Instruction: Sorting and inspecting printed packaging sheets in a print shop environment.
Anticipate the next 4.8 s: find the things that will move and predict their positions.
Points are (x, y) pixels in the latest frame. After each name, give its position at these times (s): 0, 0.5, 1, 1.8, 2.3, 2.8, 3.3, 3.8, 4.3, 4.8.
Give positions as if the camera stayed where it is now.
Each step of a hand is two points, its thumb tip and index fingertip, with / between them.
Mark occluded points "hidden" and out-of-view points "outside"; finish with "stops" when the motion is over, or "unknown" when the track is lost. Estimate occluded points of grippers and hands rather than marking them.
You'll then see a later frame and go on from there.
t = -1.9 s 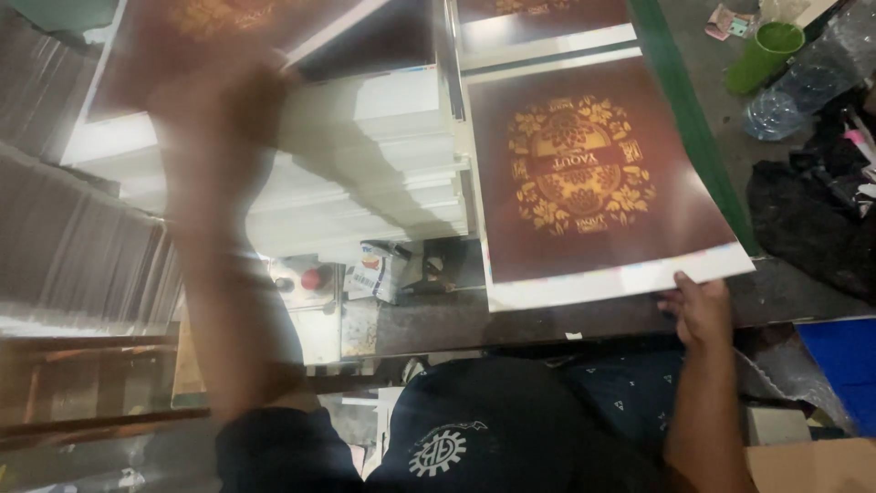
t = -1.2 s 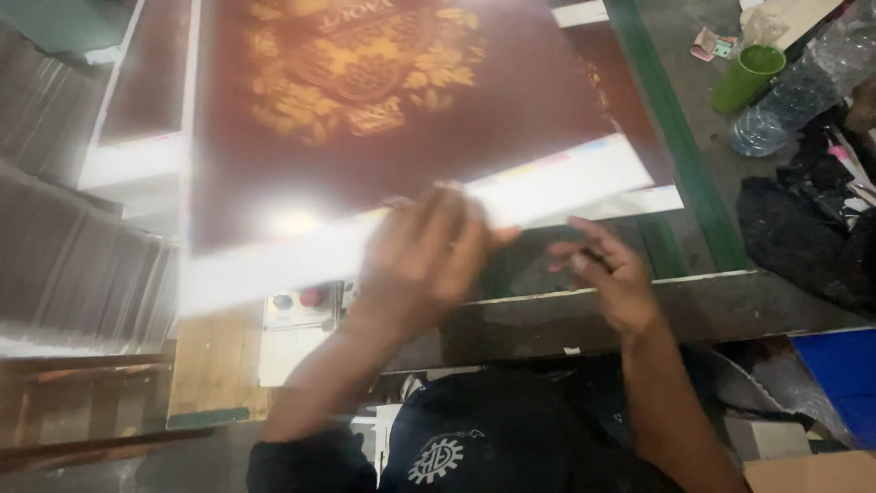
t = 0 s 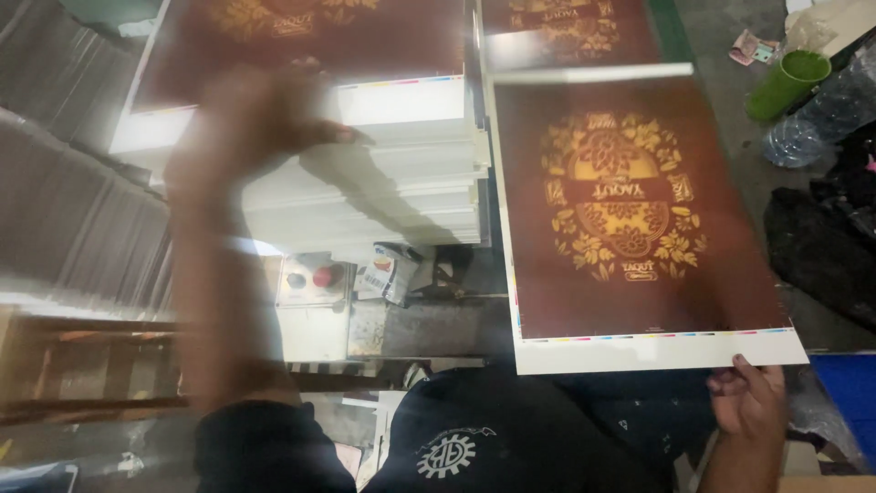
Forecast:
maroon and gold printed sheet: (619, 196) (597, 179) (555, 17) (555, 17) (555, 17) (555, 17) (555, 17) hidden hidden hidden
maroon and gold printed sheet: (294, 25) (294, 25) (220, 23) (516, 69) (620, 176) (602, 180) (559, 17) stops
maroon and gold printed sheet: hidden hidden (375, 48) (375, 48) (375, 48) (240, 32) (258, 21) (431, 52) (546, 119) (624, 188)
left hand: (346, 143)/(309, 74) (328, 137)/(306, 113) (264, 50)/(261, 77) (488, 354)/(462, 268) (337, 139)/(311, 74) (276, 83)/(277, 78) (292, 71)/(298, 92) (558, 257)/(555, 213) (320, 241)/(297, 221) (337, 147)/(282, 93)
right hand: (736, 356)/(746, 345) (697, 294)/(709, 276) (662, 260)/(675, 247) (673, 251)/(673, 219) (724, 342)/(729, 334) (694, 304)/(699, 286) (656, 236)/(661, 230) (613, 252)/(604, 202) (692, 285)/(692, 267) (741, 349)/(749, 334)

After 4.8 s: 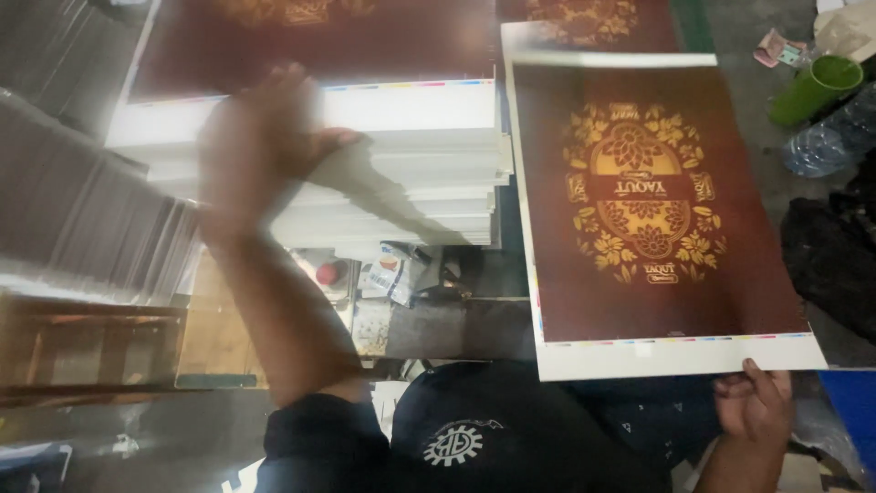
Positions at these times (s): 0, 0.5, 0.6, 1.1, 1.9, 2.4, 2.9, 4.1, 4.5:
maroon and gold printed sheet: (641, 194) (609, 169) (608, 152) (595, 12) (595, 12) (595, 12) (595, 12) hidden hidden
maroon and gold printed sheet: (308, 21) (295, 15) (281, 7) (395, 7) (640, 112) (623, 205) (598, 148) hidden (591, 11)
maroon and gold printed sheet: hidden (434, 58) (434, 58) (434, 58) (434, 58) (434, 58) (300, 6) (553, 93) (642, 183)
left hand: (351, 138)/(297, 79) (307, 99)/(296, 91) (293, 89)/(288, 91) (432, 157)/(397, 144) (399, 175)/(370, 121) (333, 138)/(324, 93) (328, 99)/(327, 84) (409, 236)/(395, 166) (346, 142)/(317, 62)
right hand: (744, 363)/(754, 347) (698, 290)/(709, 276) (691, 267)/(702, 252) (647, 248)/(647, 228) (723, 315)/(720, 307) (698, 342)/(699, 328) (671, 257)/(667, 253) (693, 284)/(692, 260) (739, 355)/(746, 346)

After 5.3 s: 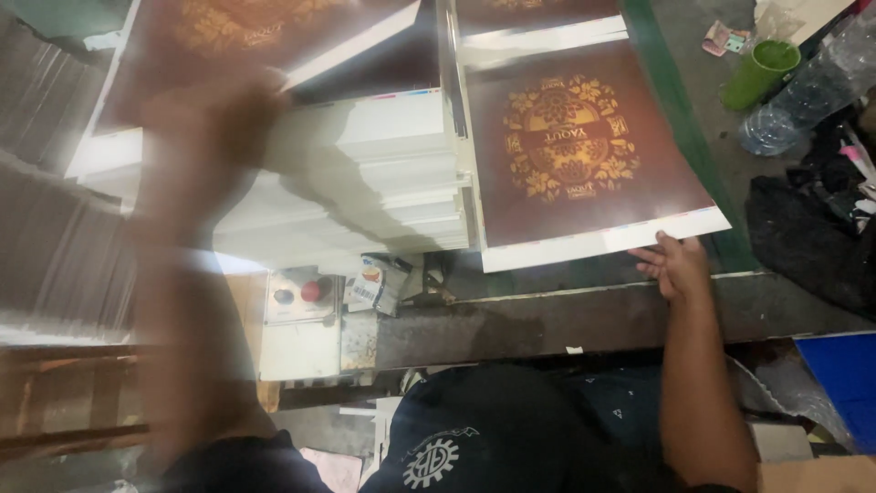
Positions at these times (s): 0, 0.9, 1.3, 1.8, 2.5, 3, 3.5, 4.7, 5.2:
maroon and gold printed sheet: (569, 140) (584, 88) (600, 32) (600, 32) (600, 32) hidden hidden hidden hidden
maroon and gold printed sheet: (260, 27) (465, 27) (563, 135) (608, 196) (572, 127) (572, 127) (572, 127) (572, 127) hidden
maroon and gold printed sheet: (390, 66) (390, 66) (390, 66) (390, 66) outside (437, 11) (541, 112) (578, 112) outside
maroon and gold printed sheet: hidden hidden hidden hidden (373, 46) (373, 46) (373, 46) outside outside
left hand: (271, 100)/(268, 86) (512, 345)/(477, 262) (326, 162)/(296, 96) (298, 133)/(275, 104) (240, 75)/(241, 86) (528, 246)/(522, 205) (272, 182)/(254, 159) (286, 150)/(255, 118) (336, 132)/(324, 134)
right hand: (659, 233)/(659, 227) (631, 234)/(616, 218) (698, 300)/(699, 278) (708, 334)/(715, 315) (660, 247)/(680, 239) (595, 240)/(581, 204) (655, 280)/(661, 259) (660, 233)/(662, 222) (612, 241)/(612, 221)

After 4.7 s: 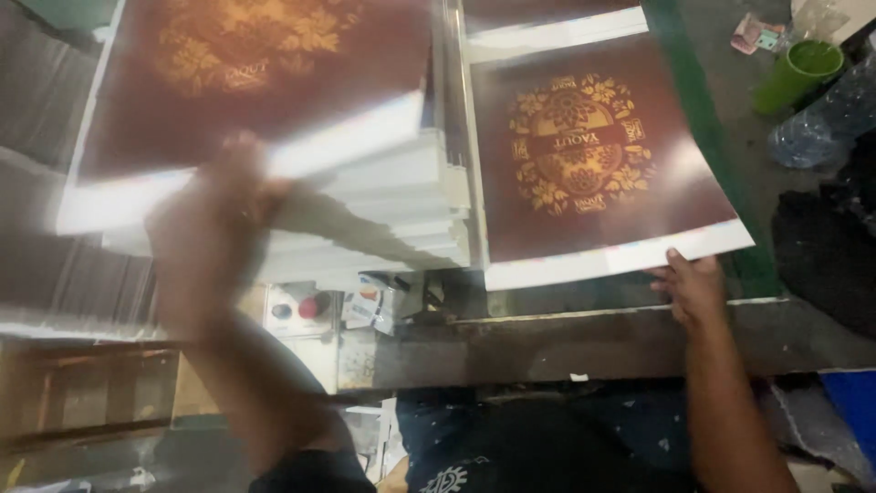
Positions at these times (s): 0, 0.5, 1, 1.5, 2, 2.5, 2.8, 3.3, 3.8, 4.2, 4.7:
maroon and gold printed sheet: (578, 145) (524, 49) (524, 49) (524, 49) (524, 49) (524, 49) (524, 49) hidden hidden hidden hidden
maroon and gold printed sheet: (253, 41) (314, 66) (432, 92) (575, 177) (593, 207) (572, 154) (558, 120) (546, 36) stops
maroon and gold printed sheet: hidden (177, 87) (177, 87) (177, 87) (253, 68) (243, 85) (251, 77) (342, 78) (551, 64) (609, 204) (572, 156)
maroon and gold printed sheet: hidden hidden hidden hidden hidden hidden hidden (114, 152) (114, 152) (262, 74) (263, 91)
left hand: (286, 180)/(257, 148) (330, 175)/(317, 176) (589, 380)/(590, 337) (306, 206)/(293, 188) (347, 190)/(290, 149) (326, 214)/(293, 188) (288, 205)/(285, 196) (439, 229)/(428, 206) (460, 434)/(440, 405) (369, 234)/(311, 186) (329, 222)/(320, 195)
right hand: (669, 251)/(673, 239) (616, 262)/(618, 240) (614, 278)/(609, 254) (707, 339)/(715, 312) (719, 333)/(735, 311) (671, 257)/(684, 238) (647, 202)/(654, 193) (594, 241)/(587, 215) (686, 274)/(687, 247) (713, 334)/(719, 316) (658, 252)/(655, 240)

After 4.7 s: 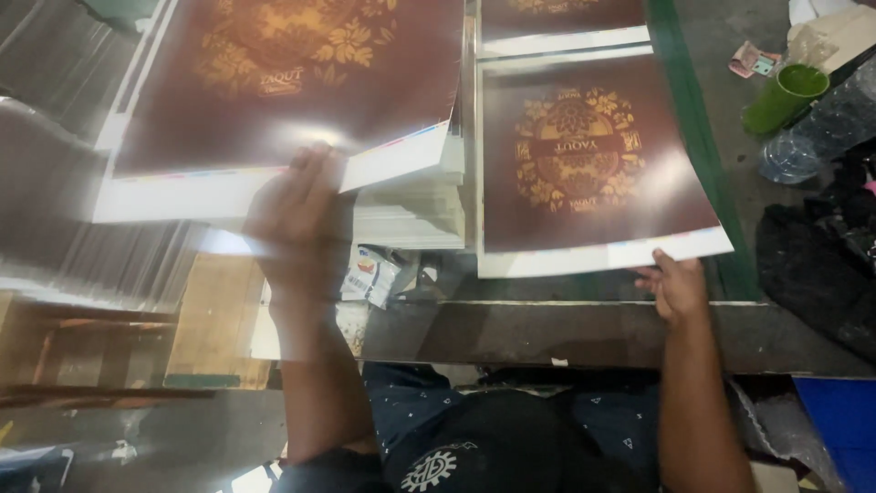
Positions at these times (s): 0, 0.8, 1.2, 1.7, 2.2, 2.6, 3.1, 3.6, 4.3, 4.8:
maroon and gold printed sheet: (578, 151) hidden hidden (562, 29) (562, 29) hidden hidden hidden hidden hidden
maroon and gold printed sheet: (294, 38) (491, 33) (570, 101) (593, 202) (582, 155) (572, 15) stops
maroon and gold printed sheet: hidden (284, 34) (284, 34) (284, 34) (284, 34) (270, 11) (499, 23) (575, 124) (586, 179) (588, 131)
maroon and gold printed sheet: hidden hidden hidden hidden hidden (295, 12) (295, 12) (295, 12) (295, 12) outside
left hand: (342, 178)/(336, 151) (556, 253)/(568, 214) (548, 395)/(536, 360) (364, 151)/(308, 112) (341, 129)/(309, 126) (319, 57)/(301, 87) (589, 269)/(585, 237) (386, 190)/(370, 170) (326, 132)/(293, 120) (306, 45)/(296, 62)
right hand: (654, 251)/(652, 240) (613, 297)/(599, 256) (671, 287)/(671, 271) (694, 334)/(703, 318) (668, 260)/(666, 250) (645, 278)/(644, 260) (605, 270)/(595, 227) (673, 302)/(678, 299) (678, 297)/(683, 281) (656, 279)/(659, 264)

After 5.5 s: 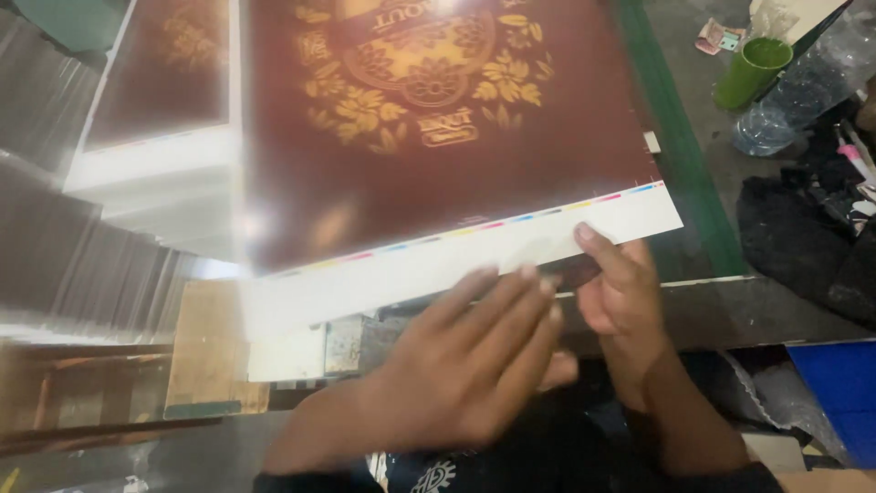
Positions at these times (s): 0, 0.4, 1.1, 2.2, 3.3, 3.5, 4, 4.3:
maroon and gold printed sheet: (424, 62) (551, 119) (565, 175) (533, 30) (533, 30) (533, 30) hidden hidden
maroon and gold printed sheet: (171, 48) (171, 48) (171, 48) (379, 51) (575, 196) (563, 168) (551, 106) (551, 106)
maroon and gold printed sheet: hidden hidden hidden (241, 47) (241, 47) (241, 47) (214, 31) (222, 22)
left hand: (568, 365)/(546, 308) (347, 207)/(327, 180) (330, 160)/(275, 142) (549, 255)/(533, 231) (306, 142)/(270, 115) (292, 135)/(270, 120) (227, 89)/(238, 102) (210, 72)/(207, 86)
right hand: (581, 228)/(581, 189) (659, 290)/(663, 276) (658, 282)/(659, 271) (571, 260)/(557, 228) (694, 315)/(698, 299) (673, 275)/(677, 261) (641, 247)/(655, 235) (622, 269)/(618, 251)

